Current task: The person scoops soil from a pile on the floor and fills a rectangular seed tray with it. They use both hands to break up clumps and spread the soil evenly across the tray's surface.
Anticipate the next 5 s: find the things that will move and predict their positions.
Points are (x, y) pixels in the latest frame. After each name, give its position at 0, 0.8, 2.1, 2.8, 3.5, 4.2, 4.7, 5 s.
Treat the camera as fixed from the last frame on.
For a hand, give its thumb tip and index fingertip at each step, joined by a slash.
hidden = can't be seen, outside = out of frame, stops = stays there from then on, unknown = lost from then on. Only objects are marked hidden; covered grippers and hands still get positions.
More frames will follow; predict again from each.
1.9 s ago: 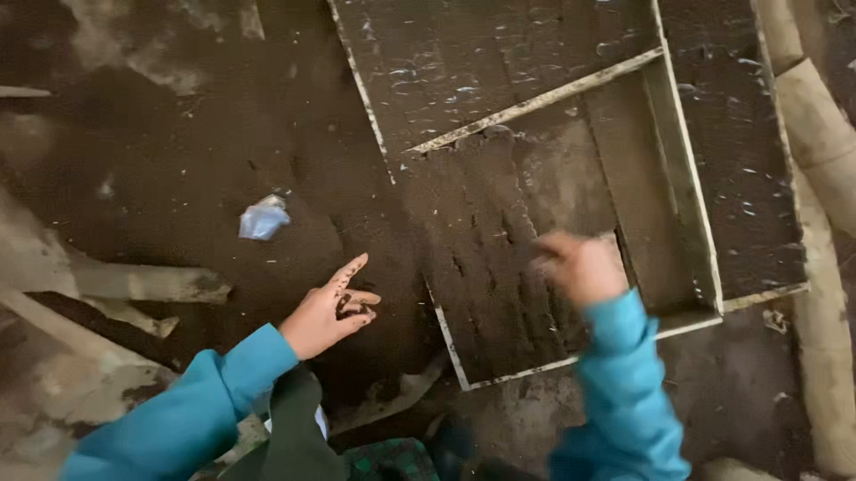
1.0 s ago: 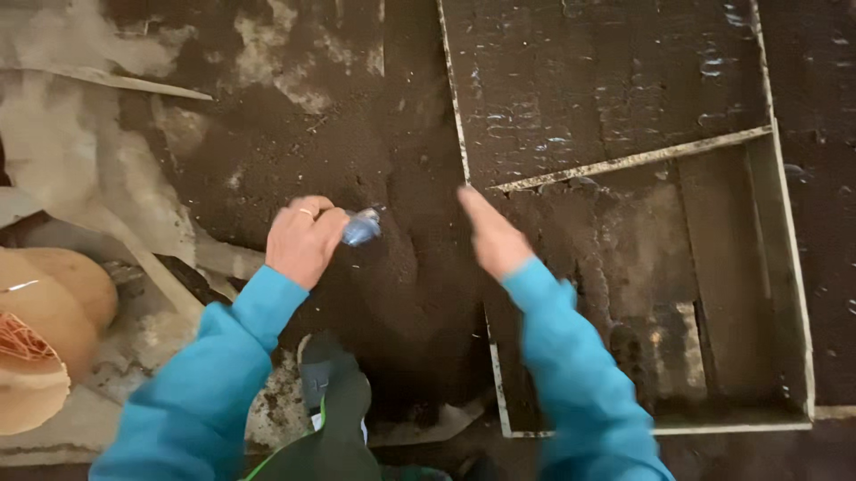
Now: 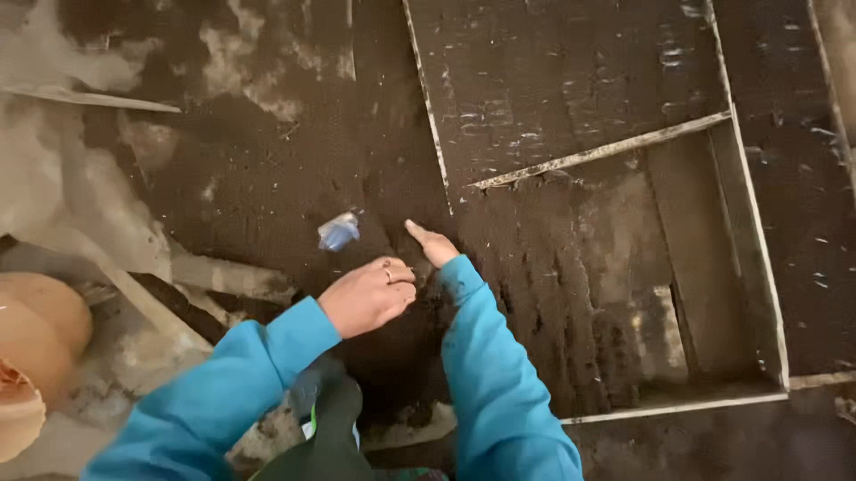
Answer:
small clear plastic seedling bag: (412, 278) (400, 321) (611, 296) hidden hidden hidden hidden hidden
small clear plastic seedling bag: hidden hidden hidden (388, 268) (412, 285) (405, 317) stops
left hand: (412, 302)/(409, 297) (413, 357)/(414, 305) (346, 245)/(319, 202) (381, 270)/(388, 260) (408, 290)/(405, 288) (418, 332)/(418, 319) (408, 345)/(408, 313) (407, 345)/(403, 342)
right hand: (409, 234)/(406, 227) (424, 328)/(418, 282) (619, 292)/(601, 273) (394, 220)/(419, 164) (417, 222)/(424, 222) (430, 326)/(426, 290) (398, 337)/(404, 333) (412, 303)/(406, 297)

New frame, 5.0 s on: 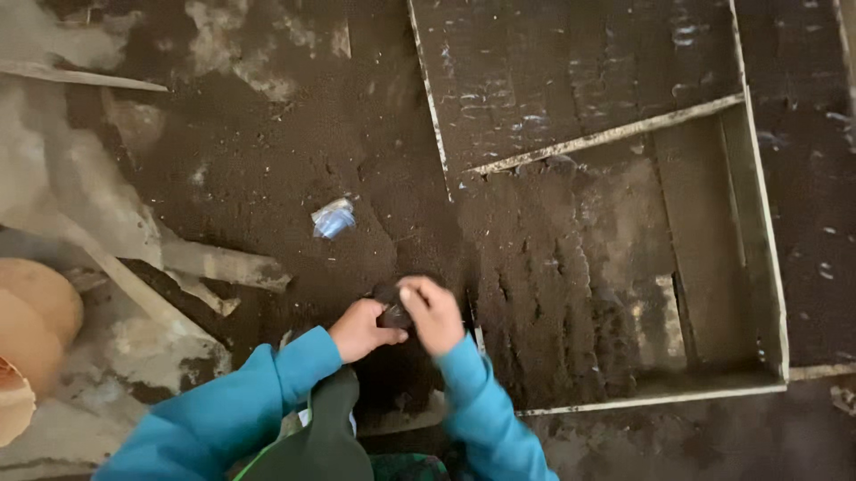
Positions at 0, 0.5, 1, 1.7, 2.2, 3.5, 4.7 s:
small clear plastic seedling bag: (395, 306) (541, 294) (596, 274) hidden hidden hidden hidden
small clear plastic seedling bag: hidden hidden (331, 219) (403, 274) (411, 286) (541, 289) hidden
left hand: (400, 334)/(396, 331) (388, 269)/(390, 247) (320, 220)/(310, 214) (421, 293)/(418, 290) (413, 304)/(403, 301) (376, 258)/(375, 227) (401, 283)/(403, 281)
right hand: (404, 292)/(399, 286) (547, 299)/(543, 275) (587, 292)/(590, 258) (434, 204)/(432, 205) (411, 237)/(410, 232) (550, 294)/(544, 274) (418, 184)/(400, 189)

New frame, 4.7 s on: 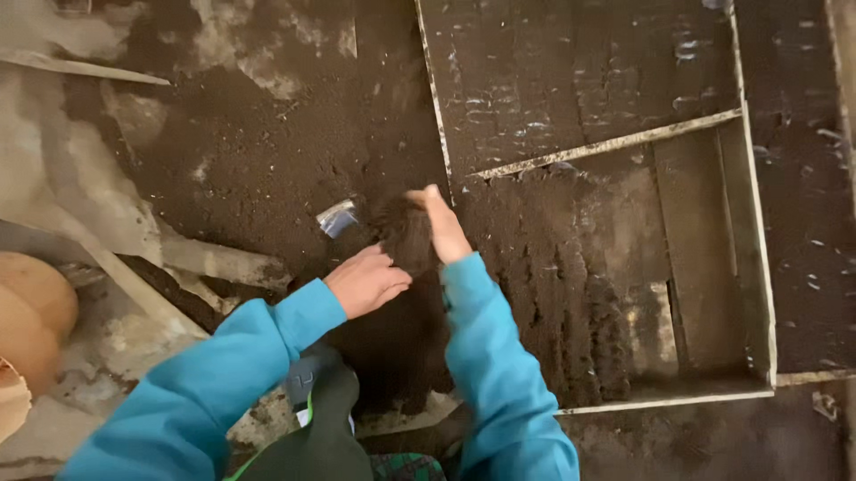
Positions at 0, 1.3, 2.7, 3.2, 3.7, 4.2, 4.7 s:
small clear plastic seedling bag: (400, 269) (400, 306) (589, 278) (589, 255) hidden hidden hidden
small clear plastic seedling bag: hidden hidden hidden (336, 220) (401, 264) (416, 268) (412, 278)
left hand: (406, 286)/(408, 283) (413, 335)/(408, 293) (355, 240)/(350, 205) (326, 218)/(320, 209) (391, 257)/(396, 261) (419, 283)/(413, 280) (408, 289)/(403, 287)
right hand: (427, 189)/(406, 192) (420, 314)/(417, 268) (590, 282)/(591, 260) (577, 273)/(585, 240) (388, 180)/(386, 181) (424, 201)/(440, 196) (445, 223)/(436, 223)

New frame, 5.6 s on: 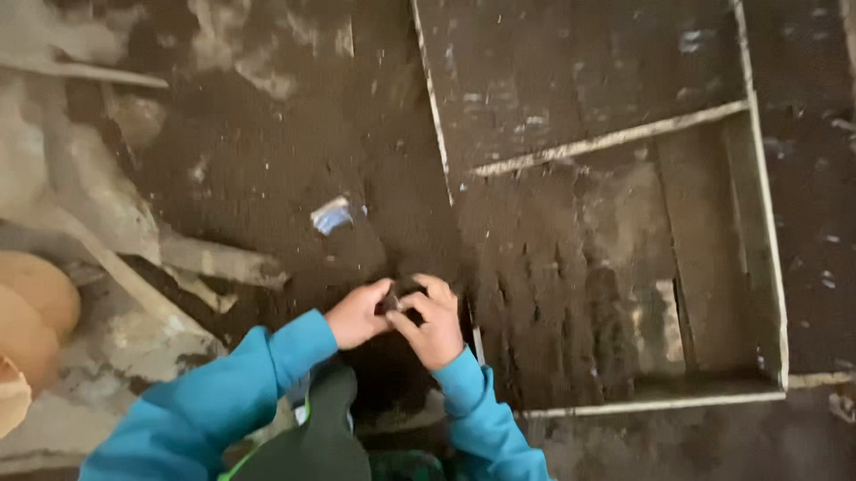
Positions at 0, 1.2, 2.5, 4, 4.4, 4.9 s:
small clear plastic seedling bag: (393, 303) (597, 270) hidden hidden hidden hidden
small clear plastic seedling bag: hidden (335, 215) (405, 274) (412, 307) (590, 248) hidden
left hand: (405, 320)/(400, 303) (329, 213)/(322, 217) (405, 292)/(404, 289) (405, 316)/(426, 249) (400, 317)/(418, 302) (325, 212)/(320, 209)
right hand: (392, 315)/(402, 312) (599, 270)/(590, 250) (402, 219)/(408, 228) (410, 315)/(410, 294) (594, 245)/(585, 239) (488, 215)/(483, 189)

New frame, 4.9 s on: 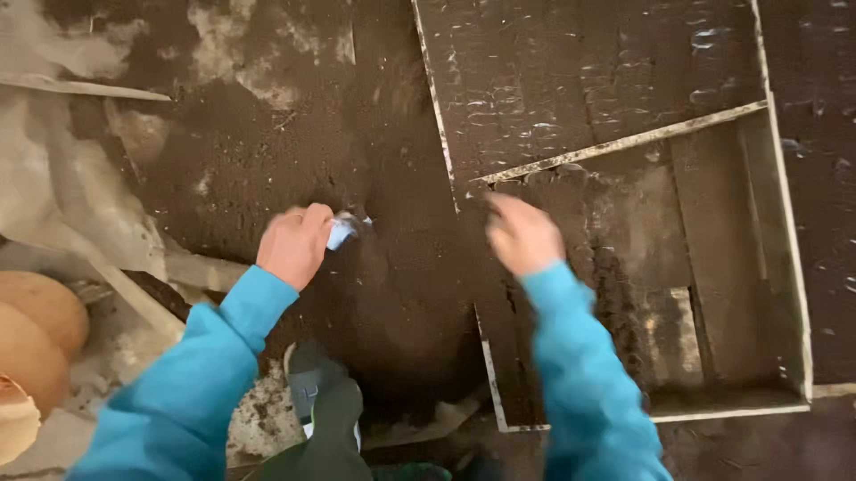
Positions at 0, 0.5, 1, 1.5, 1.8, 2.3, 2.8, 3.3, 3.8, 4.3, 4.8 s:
small clear plastic seedling bag: (337, 232) (392, 294) (402, 284) (412, 287) (412, 296) (416, 310) (402, 328) (423, 318) (598, 254) hidden hidden
small clear plastic seedling bag: hidden hidden hidden hidden hidden hidden hidden hidden (347, 226) (360, 241) (418, 274)
left hand: (329, 226)/(324, 223) (391, 287)/(396, 292) (403, 309)/(396, 310) (410, 307)/(402, 306) (411, 313)/(409, 309) (415, 318)/(410, 317) (407, 354)/(413, 328) (418, 328)/(422, 269) (349, 234)/(333, 227) (341, 243)/(341, 237) (419, 293)/(414, 291)
right hand: (495, 225)/(490, 198) (385, 192)/(394, 193) (434, 239)/(408, 251) (421, 250)/(393, 256) (378, 216)/(391, 217) (426, 323)/(421, 275) (412, 318)/(428, 291) (415, 335)/(429, 288) (606, 255)/(594, 241) (400, 220)/(406, 160) (426, 229)/(408, 239)

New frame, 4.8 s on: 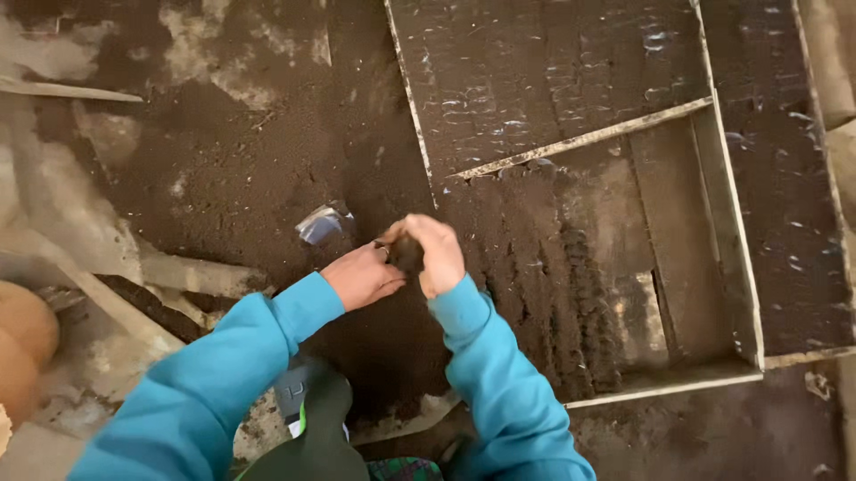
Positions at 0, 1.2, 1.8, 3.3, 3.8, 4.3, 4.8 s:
small clear plastic seedling bag: (400, 266) (380, 310) (383, 311) hidden hidden hidden hidden
small clear plastic seedling bag: hidden hidden hidden (362, 265) (391, 269) (393, 273) (372, 313)
left hand: (402, 284)/(396, 283) (390, 335)/(377, 287) (389, 326)/(389, 321) (357, 267)/(360, 268) (395, 284)/(385, 288) (391, 289)/(381, 288) (386, 342)/(372, 299)
right hand: (407, 220)/(389, 230) (402, 308)/(427, 262) (405, 301)/(390, 289) (354, 174)/(353, 176) (407, 226)/(378, 227) (412, 210)/(405, 221) (401, 294)/(414, 250)

